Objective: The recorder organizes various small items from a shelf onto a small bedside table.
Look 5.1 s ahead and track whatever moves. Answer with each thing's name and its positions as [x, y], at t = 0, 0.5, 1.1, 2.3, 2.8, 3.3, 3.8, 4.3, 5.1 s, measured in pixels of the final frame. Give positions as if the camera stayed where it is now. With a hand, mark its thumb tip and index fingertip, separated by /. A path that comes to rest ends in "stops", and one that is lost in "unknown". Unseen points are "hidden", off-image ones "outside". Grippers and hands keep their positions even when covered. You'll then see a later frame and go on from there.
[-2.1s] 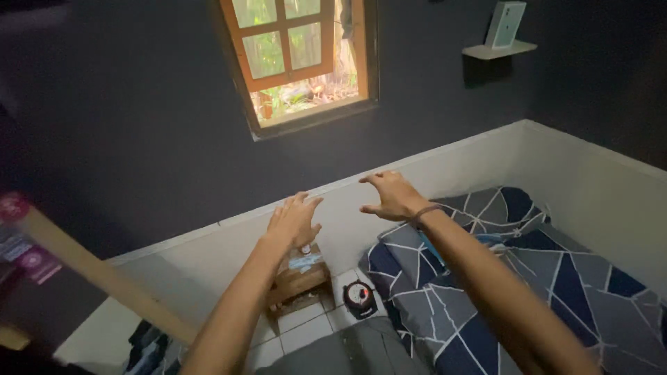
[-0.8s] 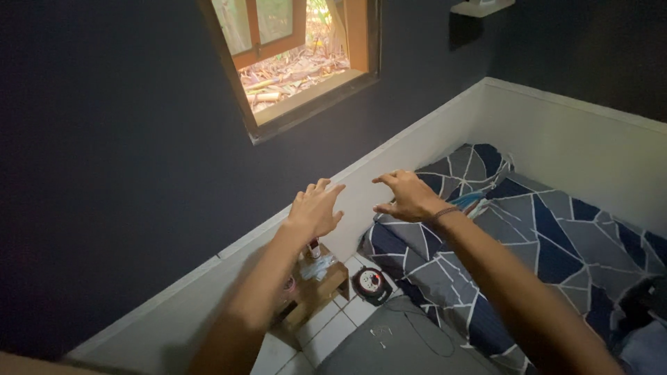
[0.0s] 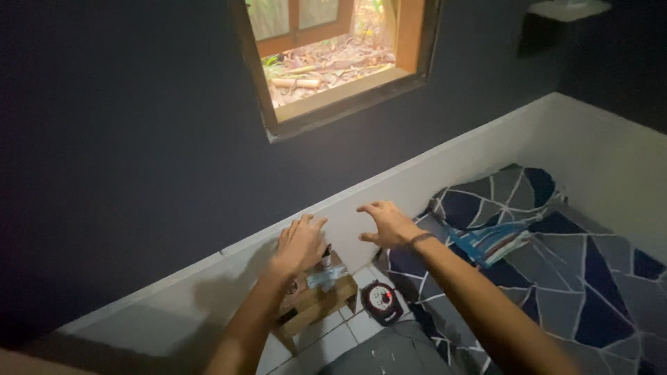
left hand: [322, 244]/[323, 218] [305, 246]/[303, 221] [292, 239]/[288, 217] [305, 285]/[300, 275] [319, 284]/[313, 274] [321, 288]/[318, 276] [321, 290]/[320, 281] [323, 283]/[316, 275] [327, 298]/[321, 279]
right hand: [361, 238]/[359, 208] [346, 233]/[344, 206] [325, 229]/[322, 205] [339, 274]/[333, 266] [331, 280]/[332, 263] [334, 280]/[331, 263] [332, 284]/[325, 267] [330, 292]/[327, 270] [332, 296]/[336, 288]

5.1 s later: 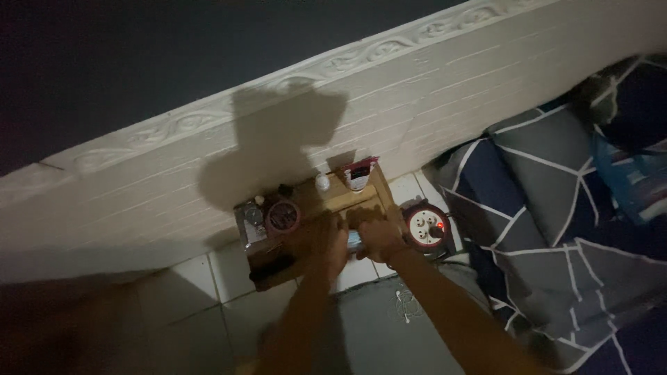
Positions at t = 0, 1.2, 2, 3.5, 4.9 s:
light blue face mask pack: [354, 241] outside [650, 337] [619, 310] [619, 310]
left hand: [348, 253]/[344, 217] outside [636, 332]/[655, 325] [644, 294]/outside [332, 206]/[331, 182]
right hand: [361, 259]/[369, 241] outside outside outside [404, 209]/[397, 162]

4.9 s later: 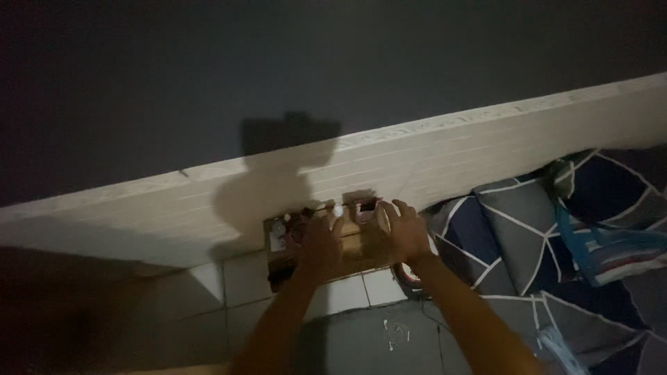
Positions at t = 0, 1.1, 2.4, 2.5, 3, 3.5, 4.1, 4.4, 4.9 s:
red tube with white cap: [366, 209] [401, 208] [614, 306] [604, 311] [561, 311] [555, 321] [570, 319] stops
left hand: [334, 227]/[336, 209] [409, 208]/[406, 198] [656, 301]/[658, 295] [641, 310]/[646, 301] [572, 327]/[586, 309] [548, 315]/[550, 297] [466, 274]/[467, 254] [399, 252]/[408, 222] [319, 223]/[312, 203]
right hand: [385, 236]/[384, 202] [409, 211]/[414, 207] outside outside [609, 322]/[605, 319] [591, 331]/[597, 326] [499, 261]/[504, 249] [432, 245]/[437, 221] [360, 223]/[359, 194]

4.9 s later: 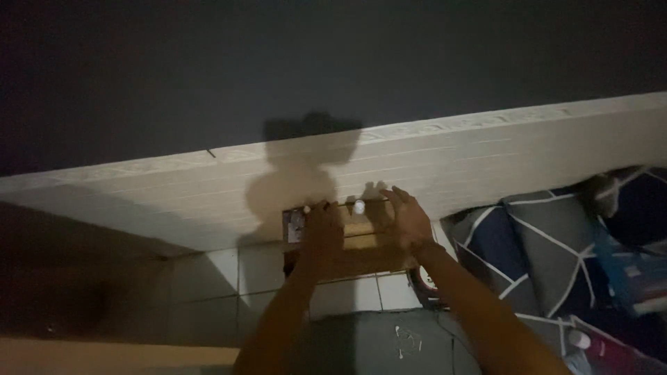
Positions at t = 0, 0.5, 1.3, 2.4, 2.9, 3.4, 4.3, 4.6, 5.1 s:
small white-capped bottle: [359, 207] [359, 207] [372, 212] [653, 300] [642, 359] [588, 351] [577, 336] [581, 334] [570, 333]
left hand: [339, 216]/[334, 195] [321, 229]/[316, 215] [359, 212]/[355, 201] [650, 319]/[660, 297] [635, 356]/[652, 344] [584, 356]/[612, 343] [558, 342]/[575, 324] [541, 330]/[556, 313] [486, 299]/[500, 278]
right hand: [383, 220]/[385, 189] [362, 217]/[356, 191] [368, 223]/[376, 197] [663, 311]/outside [644, 361]/[664, 359] [591, 351]/[604, 345] [577, 338]/[599, 332] [574, 336]/[606, 336] [529, 288]/[560, 272]

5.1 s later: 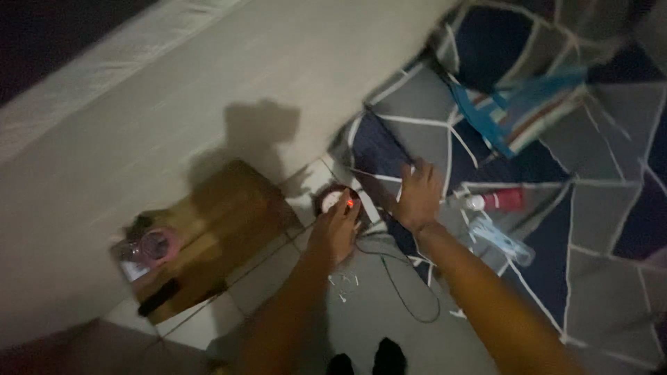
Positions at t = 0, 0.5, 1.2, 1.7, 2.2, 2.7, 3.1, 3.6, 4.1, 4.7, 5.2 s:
round pink jar: [157, 245] [157, 245] [157, 245] [157, 245] [157, 245] [167, 239] [191, 240] [326, 200] [443, 208] [455, 232] [459, 227]
left hand: [350, 231]/[355, 201] [195, 258]/[181, 218] [94, 305]/[50, 279] [104, 288]/[50, 270] [131, 271]/[102, 259] [146, 262]/[133, 253] [168, 255]/[154, 244] [327, 232]/[303, 179] [444, 233]/[452, 189] [425, 249]/[429, 228] [412, 238]/[414, 214]
right hand: [387, 196]/[406, 163] [206, 234]/[190, 169] [139, 299]/[106, 236] [175, 254]/[145, 215] [133, 269]/[137, 240] [151, 240]/[171, 237] [179, 244]/[198, 224] [317, 213]/[322, 186] [447, 218]/[472, 194] [451, 235]/[476, 221] [453, 238]/[471, 223]

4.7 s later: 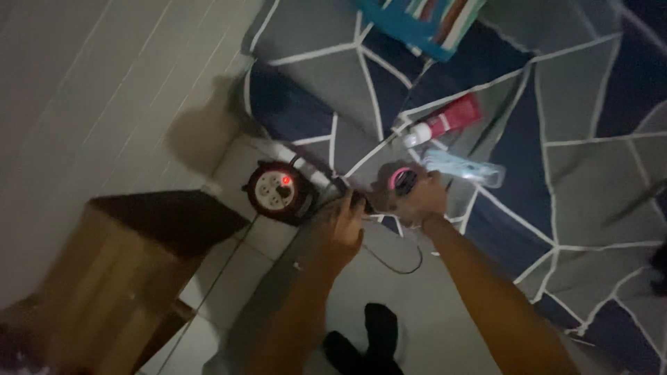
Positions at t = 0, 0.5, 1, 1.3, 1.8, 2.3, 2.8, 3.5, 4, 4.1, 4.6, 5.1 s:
black comb: outside outside outside outside outside outside outside [114, 370] [90, 356] [58, 358] [120, 232] [445, 153]
left hand: [360, 228]/[358, 201] [331, 229]/[325, 198] [270, 259]/[253, 209] [99, 343]/[35, 301] outside outside outside outside outside outside [50, 347]/[4, 301] [408, 226]/[403, 175]
right hand: [390, 197]/[416, 167] [394, 199]/[410, 173] [293, 215]/[303, 174] [99, 329]/[56, 257] outside outside outside [84, 373]/[88, 359] [62, 369]/[66, 356] outside/[7, 374] [55, 284]/[89, 229] [524, 176]/[537, 153]

